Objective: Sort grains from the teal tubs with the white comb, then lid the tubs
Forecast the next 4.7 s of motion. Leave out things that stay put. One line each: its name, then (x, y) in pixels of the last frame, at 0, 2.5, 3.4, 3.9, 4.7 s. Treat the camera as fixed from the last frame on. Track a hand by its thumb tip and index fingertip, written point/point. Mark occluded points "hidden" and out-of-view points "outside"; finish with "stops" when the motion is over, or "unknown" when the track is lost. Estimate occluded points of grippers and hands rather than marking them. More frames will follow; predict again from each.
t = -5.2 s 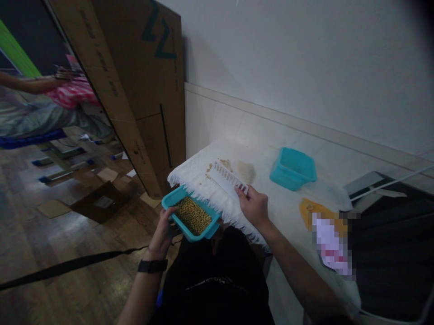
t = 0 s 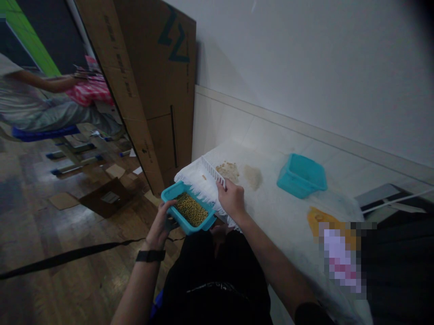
white slotted plastic comb: (211, 174) (224, 169) (216, 174) (215, 178) (224, 175)
right hand: (219, 184)/(216, 185) (234, 168)/(235, 170) (227, 179)/(224, 179) (224, 183)/(223, 187) (230, 182)/(230, 186)

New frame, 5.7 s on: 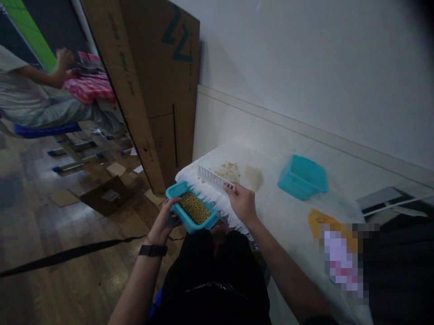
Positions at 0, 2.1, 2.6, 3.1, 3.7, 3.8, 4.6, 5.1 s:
white slotted plastic comb: (214, 181) (224, 176) (221, 175) (219, 174) (214, 176) (213, 178) (227, 171) (226, 170)
right hand: (225, 187)/(222, 188) (231, 181)/(231, 188) (227, 181)/(228, 187) (224, 180)/(223, 187) (222, 184)/(220, 188) (222, 184)/(219, 188) (232, 177)/(231, 183) (230, 175)/(228, 181)

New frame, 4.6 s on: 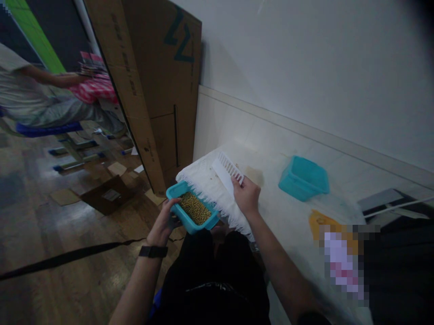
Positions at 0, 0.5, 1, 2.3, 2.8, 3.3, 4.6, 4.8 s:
white slotted plastic comb: (227, 172) (227, 170) (223, 171) (211, 173) (203, 169) (200, 179) (205, 186) (239, 174)
right hand: (233, 178)/(232, 184) (230, 175)/(229, 181) (228, 176)/(227, 181) (218, 179)/(218, 186) (215, 174)/(211, 173) (216, 176)/(207, 178) (216, 189)/(213, 189) (241, 179)/(240, 183)

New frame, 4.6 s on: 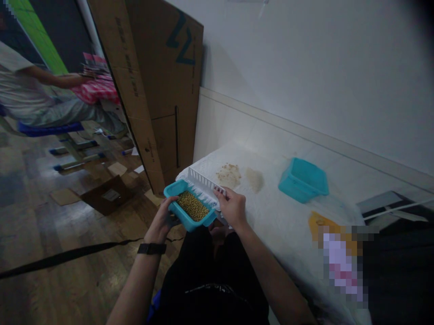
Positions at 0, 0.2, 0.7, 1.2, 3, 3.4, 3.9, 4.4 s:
white slotted plastic comb: (205, 187) (239, 175) (233, 173) (227, 172) (215, 171) (214, 172) (211, 174) (207, 182)
right hand: (216, 189)/(213, 189) (241, 180)/(240, 184) (239, 179)/(237, 183) (232, 179)/(231, 182) (221, 178)/(220, 182) (220, 179)/(219, 182) (218, 182)/(217, 188) (215, 187)/(212, 190)

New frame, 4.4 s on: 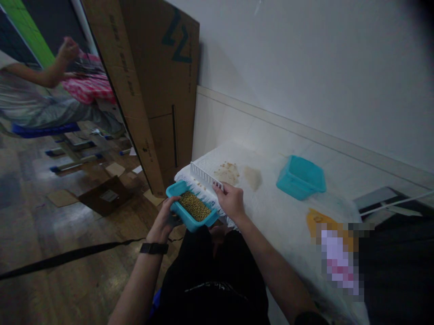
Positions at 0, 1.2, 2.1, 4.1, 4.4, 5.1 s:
teal tub of green beans: hidden (195, 208) hidden (198, 215) (199, 216) (200, 218)
white slotted plastic comb: (205, 181) (233, 179) (252, 191) (250, 157) (242, 157) (244, 156)
right hand: (213, 186)/(211, 188) (237, 180)/(238, 185) (261, 194)/(259, 197) (257, 160)/(256, 164) (248, 160)/(246, 161) (247, 160)/(245, 162)

